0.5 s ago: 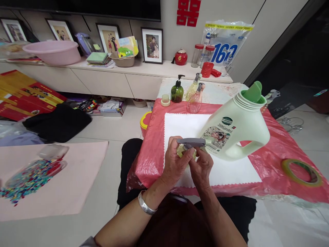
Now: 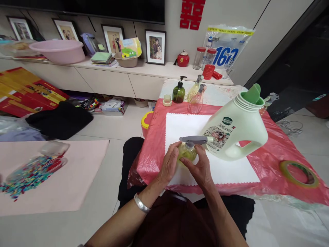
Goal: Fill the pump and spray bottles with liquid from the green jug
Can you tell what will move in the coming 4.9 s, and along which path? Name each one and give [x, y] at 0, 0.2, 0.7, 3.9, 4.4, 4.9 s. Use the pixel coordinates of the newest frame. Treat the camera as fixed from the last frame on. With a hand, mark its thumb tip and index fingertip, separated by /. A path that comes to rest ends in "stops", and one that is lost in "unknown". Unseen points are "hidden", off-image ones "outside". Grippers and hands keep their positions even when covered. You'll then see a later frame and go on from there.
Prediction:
yellow spray bottle with grey trigger: [187, 153] [187, 154] [204, 154] [268, 125] stops
right hand: [182, 156]/[188, 146] [178, 159]/[188, 144] [193, 161]/[208, 138] [261, 122]/[261, 120] [260, 123]/[268, 124] unknown

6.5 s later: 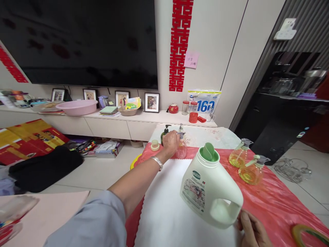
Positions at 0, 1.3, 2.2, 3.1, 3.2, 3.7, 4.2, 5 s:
clear pink bottle: [180, 149] outside outside [173, 245] [174, 246] [175, 241] [181, 238] [202, 245]
grey and pink spray head: [180, 135] [154, 191] [147, 201] [145, 197] [145, 197] [148, 195] [143, 178] [155, 165]
left hand: [177, 135]/[178, 135] [142, 183]/[148, 186] [152, 217]/[158, 203] [152, 208]/[154, 195] [151, 208]/[153, 194] [155, 202]/[155, 192] [148, 181]/[148, 179] [162, 165]/[159, 166]
right hand: [243, 213]/[242, 214] outside/[168, 223] outside/[160, 244] outside/[182, 218] outside/[176, 220] outside/[185, 220] outside/[188, 230] outside/[211, 235]

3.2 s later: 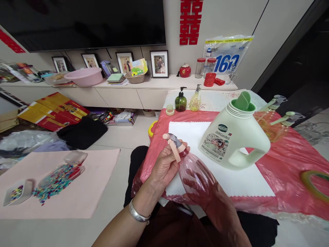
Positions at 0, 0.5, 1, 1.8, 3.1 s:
clear pink bottle: [196, 178] [197, 175] [201, 173] [217, 178] [191, 152]
grey and pink spray head: [175, 143] [176, 143] [167, 132] [174, 125] [170, 134]
left hand: [182, 151]/[180, 143] [184, 148]/[181, 142] [172, 135]/[171, 134] [180, 126]/[177, 127] [200, 162]/[186, 141]
right hand: [215, 182]/[198, 163] [201, 186]/[206, 163] [201, 188]/[212, 168] [218, 191]/[229, 172] [254, 159]/[266, 150]

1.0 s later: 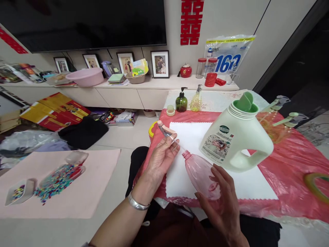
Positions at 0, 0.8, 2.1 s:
clear pink bottle: [202, 176] [219, 181] [191, 154]
grey and pink spray head: [168, 133] [175, 125] [171, 135]
left hand: [173, 137]/[171, 135] [180, 127]/[178, 127] [201, 164]/[186, 142]
right hand: [202, 191]/[213, 170] [219, 194]/[230, 174] [256, 162]/[268, 152]

